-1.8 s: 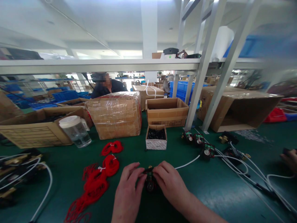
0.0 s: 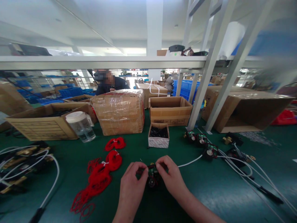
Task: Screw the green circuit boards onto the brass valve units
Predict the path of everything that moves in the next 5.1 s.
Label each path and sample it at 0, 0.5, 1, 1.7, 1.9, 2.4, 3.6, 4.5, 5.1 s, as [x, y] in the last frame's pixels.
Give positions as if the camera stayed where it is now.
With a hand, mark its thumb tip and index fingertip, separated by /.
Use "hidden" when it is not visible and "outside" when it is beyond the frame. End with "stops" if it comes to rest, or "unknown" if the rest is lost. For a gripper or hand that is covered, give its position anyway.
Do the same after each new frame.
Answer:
left hand: [145, 169]/[146, 171] [145, 169]/[146, 170] [145, 169]/[146, 170] [146, 168]/[146, 170] [146, 168]/[146, 171] [146, 168]/[146, 170] [147, 184]/[145, 169] [150, 186]/[145, 169] [152, 187]/[146, 168]
right hand: [159, 165]/[157, 167] [159, 167]/[156, 167] [155, 168]/[153, 167] [155, 167]/[153, 167] [154, 168]/[153, 167] [155, 167]/[153, 167] [164, 181]/[153, 166] [161, 187]/[154, 166] [160, 188]/[154, 165]

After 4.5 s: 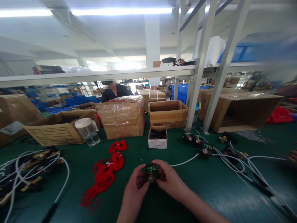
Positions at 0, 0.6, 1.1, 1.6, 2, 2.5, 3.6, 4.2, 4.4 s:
small black plastic part: hidden hidden hidden hidden [158, 140] [160, 172] [160, 173] [155, 176] hidden
left hand: [149, 182]/[145, 167] [151, 182]/[146, 166] [146, 190]/[144, 167] [149, 188]/[145, 165] [147, 191]/[145, 166] [147, 190]/[145, 166] [147, 189]/[145, 166] [150, 184]/[151, 165] [150, 184]/[152, 165]
right hand: [159, 182]/[152, 164] [159, 184]/[152, 163] [168, 145]/[165, 140] [150, 135]/[152, 134] [157, 140]/[159, 140] [161, 176]/[163, 172] [159, 174]/[164, 176] [155, 177]/[160, 179] [153, 175]/[158, 179]

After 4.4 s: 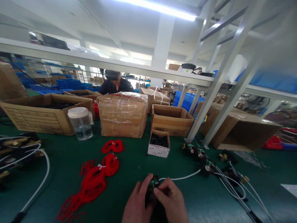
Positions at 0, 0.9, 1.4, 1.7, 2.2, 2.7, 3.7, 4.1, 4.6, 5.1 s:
small black plastic part: hidden hidden [157, 191] hidden hidden hidden [180, 208] [173, 200] [161, 191] hidden
left hand: [148, 200]/[151, 176] [148, 198]/[151, 176] [148, 200]/[151, 177] [148, 201]/[151, 177] [148, 199]/[151, 177] [152, 197]/[151, 176] [153, 196]/[149, 176] [152, 198]/[150, 176] [151, 198]/[152, 177] [150, 201]/[152, 177]
right hand: [154, 190]/[159, 195] [155, 187]/[158, 191] [158, 193]/[158, 194] [159, 196]/[161, 196] [158, 195]/[158, 189] unknown

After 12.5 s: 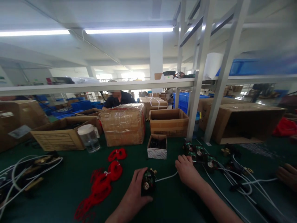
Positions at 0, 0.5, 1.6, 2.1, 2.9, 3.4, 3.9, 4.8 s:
black valve unit with green board and white cable: [148, 181] [153, 188] [154, 185] stops
thin red loop: hidden hidden hidden [84, 221] [126, 216] [150, 212] [150, 215] [166, 204]
left hand: [147, 198]/[146, 168] [154, 204]/[156, 174] outside outside [123, 200]/[120, 198] [128, 195]/[140, 200] [133, 195]/[153, 198] [136, 202]/[158, 199]
right hand: [179, 166]/[176, 167] [169, 161]/[169, 164] unknown

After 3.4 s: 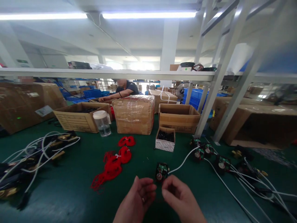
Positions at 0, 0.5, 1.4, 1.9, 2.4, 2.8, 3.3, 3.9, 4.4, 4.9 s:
thin red loop: [159, 193] [161, 195] [174, 190] [170, 195] [167, 189] [165, 181] [163, 177] hidden hidden hidden
left hand: [140, 176]/[150, 182] [143, 177]/[161, 183] [146, 183]/[166, 184] [153, 182]/[164, 186] [155, 184]/[160, 160] [154, 183]/[161, 168] [161, 177]/[162, 179] [157, 168]/[160, 170] stops
right hand: [161, 192]/[164, 194] [162, 193]/[165, 194] [177, 185]/[174, 186] [173, 191]/[171, 195] [169, 185]/[169, 189] [168, 179]/[166, 183] [168, 176]/[168, 180] [169, 170]/[167, 172] [169, 168]/[167, 170] [170, 167]/[167, 168]

